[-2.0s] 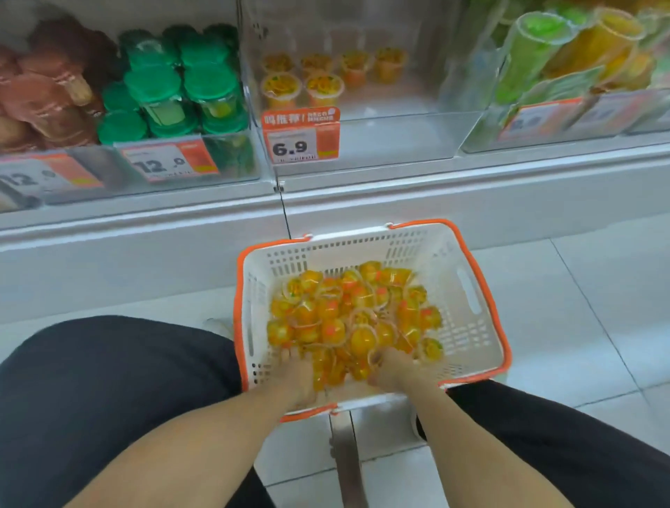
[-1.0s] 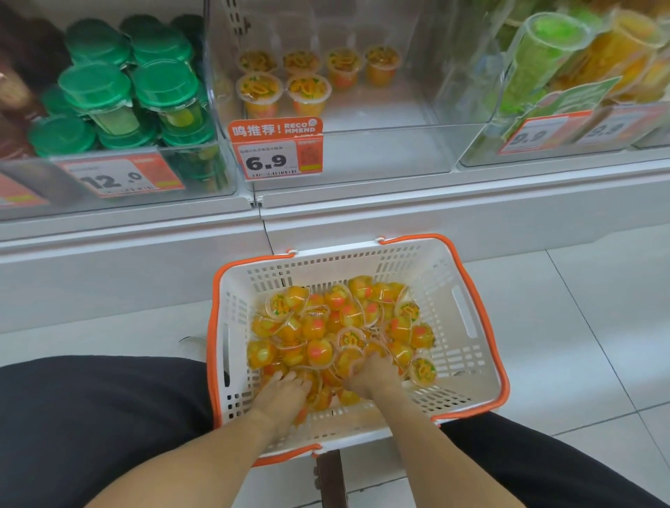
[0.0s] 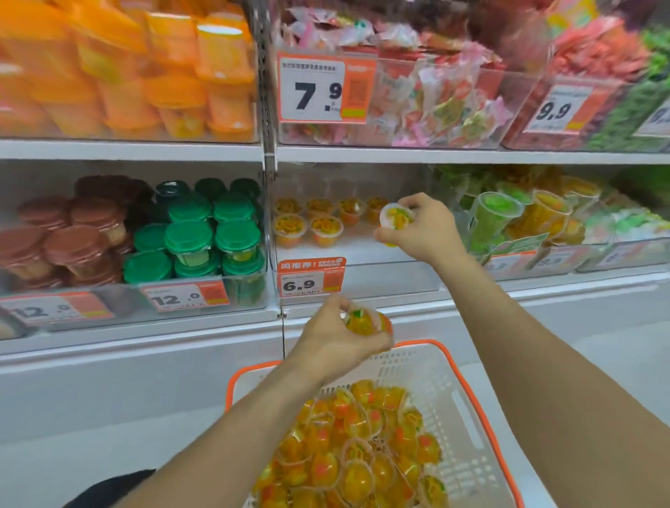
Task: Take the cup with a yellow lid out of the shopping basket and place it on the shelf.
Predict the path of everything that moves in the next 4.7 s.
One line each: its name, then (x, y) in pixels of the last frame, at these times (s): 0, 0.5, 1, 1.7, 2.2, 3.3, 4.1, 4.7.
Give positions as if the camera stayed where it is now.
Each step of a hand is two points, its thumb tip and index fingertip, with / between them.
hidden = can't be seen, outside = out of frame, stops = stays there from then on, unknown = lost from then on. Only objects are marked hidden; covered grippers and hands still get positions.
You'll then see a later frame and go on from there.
yellow-lidded jelly cup: (395, 221) (354, 232) stops
yellow-lidded jelly cup: (366, 323) (357, 294) (340, 267) (399, 227) (388, 226) stops
left hand: (392, 336)/(368, 315) (381, 307)/(361, 245) (370, 283)/(342, 238) (362, 258)/(347, 245) (364, 260)/(349, 238) outside/(284, 491) outside/(298, 481) (359, 359)/(365, 375)
right hand: (372, 233)/(399, 208) (340, 232)/(367, 223) (358, 209)/(358, 213) (395, 233)/(397, 227) (387, 230)/(388, 227) (356, 493)/(365, 464) (346, 479)/(370, 475) (402, 370)/(391, 339)

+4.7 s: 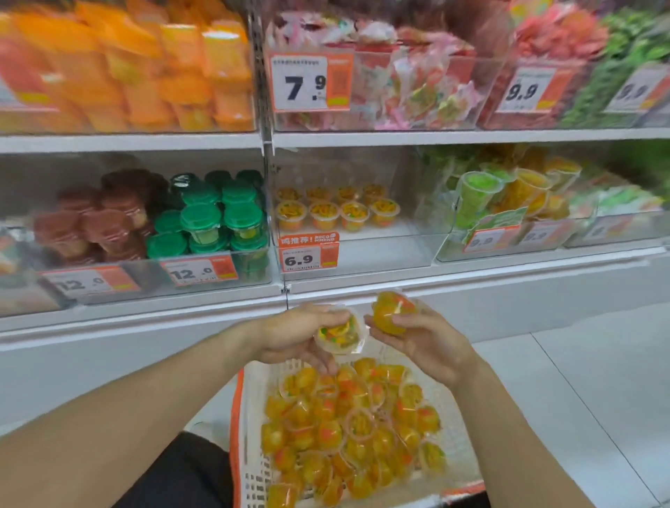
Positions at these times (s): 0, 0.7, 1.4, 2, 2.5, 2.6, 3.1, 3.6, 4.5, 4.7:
yellow-lidded jelly cup: (390, 311) (319, 221) (294, 231) stops
yellow-lidded jelly cup: (338, 332) (313, 312) (313, 298) (317, 218) (329, 231) stops
yellow-lidded jelly cup: hidden hidden hidden hidden hidden hidden hidden hidden (366, 385) (386, 330)
yellow-lidded jelly cup: hidden hidden hidden hidden hidden hidden hidden hidden (308, 388) (325, 330)
left hand: (350, 316)/(356, 331) (327, 300)/(317, 311) (327, 285)/(316, 302) (330, 243)/(327, 224) (346, 307)/(339, 314) (344, 310)/(336, 317) (330, 345)/(316, 356) (298, 491)/(291, 459) (319, 371)/(321, 372) (333, 322)/(344, 324)
right hand: (386, 322)/(380, 301) (301, 224)/(316, 218) (303, 242)/(312, 243) (337, 213)/(336, 221) (345, 231)/(349, 233) (344, 230)/(346, 233) (381, 217)/(377, 220) (332, 448)/(336, 446) (365, 368)/(359, 383) (386, 316)/(385, 337)

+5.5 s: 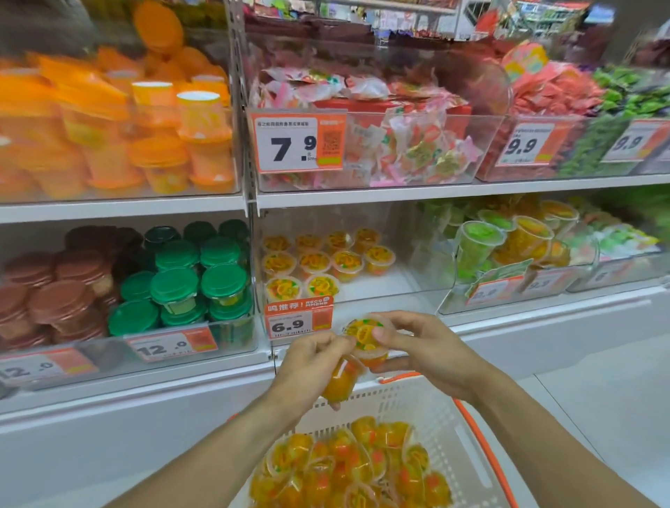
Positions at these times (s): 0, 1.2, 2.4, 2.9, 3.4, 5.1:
yellow-lidded jelly cup: (366, 338) (358, 287) stops
yellow-lidded jelly cup: (340, 379) (353, 363) (393, 278) stops
left hand: (353, 335)/(358, 356) (365, 331)/(358, 339) (340, 332)/(332, 302) (370, 395)/(359, 413) outside (337, 435)/(335, 441)
right hand: (373, 330)/(364, 322) (380, 260)/(376, 258) (383, 293)/(394, 275) (405, 307)/(405, 321) outside (378, 419)/(363, 406)

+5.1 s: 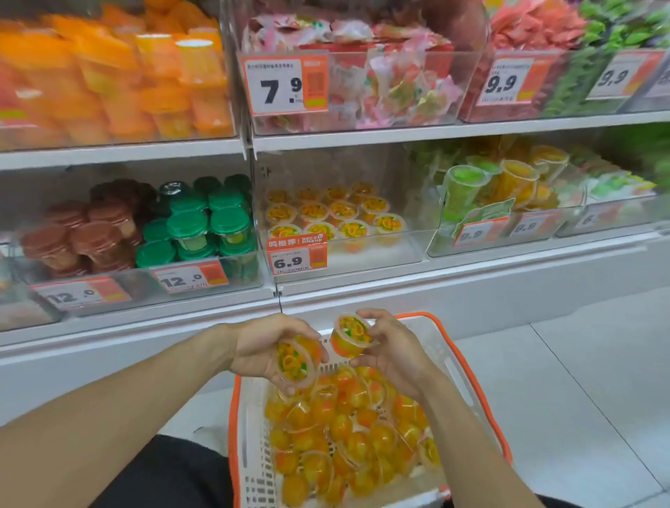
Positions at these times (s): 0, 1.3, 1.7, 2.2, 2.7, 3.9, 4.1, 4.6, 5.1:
yellow-lidded jelly cup: (351, 335) (276, 179) stops
yellow-lidded jelly cup: (297, 359) (301, 283) (302, 256) (302, 194) (282, 203) stops
yellow-lidded jelly cup: hidden hidden hidden hidden hidden hidden hidden (364, 436) (372, 408)
left hand: (328, 339)/(329, 349) (295, 252)/(312, 259) (285, 232)/(317, 225) (302, 248)/(317, 256) (292, 260)/(298, 260) (333, 456)/(322, 436) (332, 444)/(318, 444) (315, 460)/(322, 448) (330, 466)/(320, 460)
right hand: (366, 332)/(353, 323) (280, 193)/(290, 175) (297, 276)/(280, 222) (286, 205)/(300, 182) (269, 200)/(295, 190) (390, 439)/(385, 408) (383, 426)/(379, 407) (348, 446)/(360, 432) (363, 397)/(356, 396)

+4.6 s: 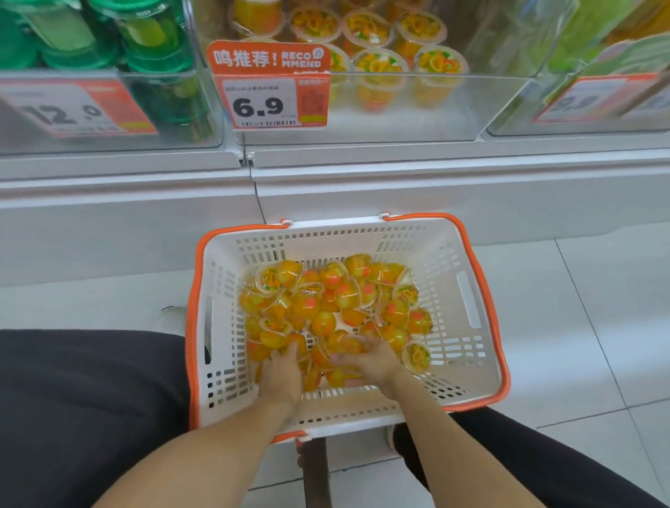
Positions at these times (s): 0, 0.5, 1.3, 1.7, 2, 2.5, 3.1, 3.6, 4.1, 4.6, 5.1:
yellow-lidded jelly cup: (348, 349) (362, 331) outside (260, 26) (253, 22) stops
yellow-lidded jelly cup: hidden (293, 365) (259, 181) (288, 163) (319, 181) (347, 173) outside outside outside stops
left hand: (291, 360)/(300, 348) (306, 372)/(296, 363) (258, 123)/(275, 161) (299, 130)/(287, 130) (341, 170)/(315, 144) (372, 163)/(344, 131) (324, 34)/outside (318, 124)/(281, 68) (332, 99)/(331, 108) (294, 371)/(285, 326) (304, 327)/(281, 319)
right hand: (328, 357)/(343, 340) (353, 317)/(345, 314) outside (263, 61)/outside (240, 61)/outside (235, 53)/outside outside outside outside (321, 385)/(334, 355) (328, 349)/(359, 340)

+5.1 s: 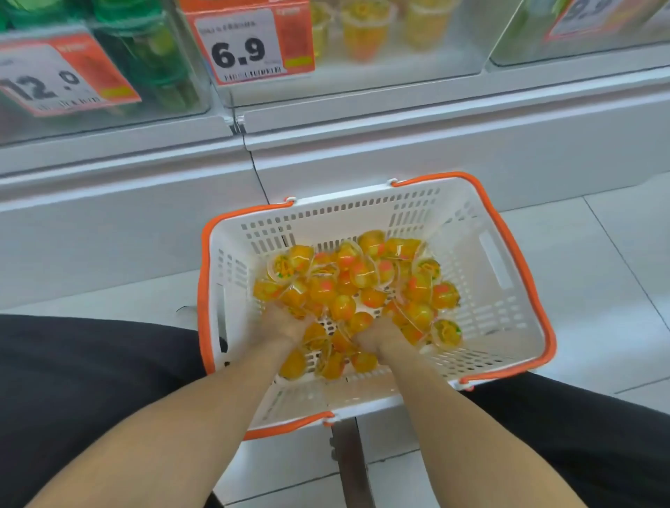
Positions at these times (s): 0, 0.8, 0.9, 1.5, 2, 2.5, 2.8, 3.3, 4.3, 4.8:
yellow-lidded jelly cup: hidden (341, 338) (347, 312) (383, 61) outside outside outside stops
yellow-lidded jelly cup: hidden (311, 322) (313, 302) (293, 84) (278, 90) (277, 64) outside outside outside outside
left hand: (322, 309)/(297, 305) (308, 322)/(311, 318) (305, 299)/(311, 294) (334, 25)/(351, 42) (274, 36)/(286, 43) outside/(284, 10) outside outside (318, 65)/(324, 87) unknown
right hand: (350, 330)/(381, 320) (324, 324)/(346, 327) (338, 294)/(342, 311) (356, 95)/outside outside outside outside outside (267, 9)/outside (334, 93)/(356, 138)

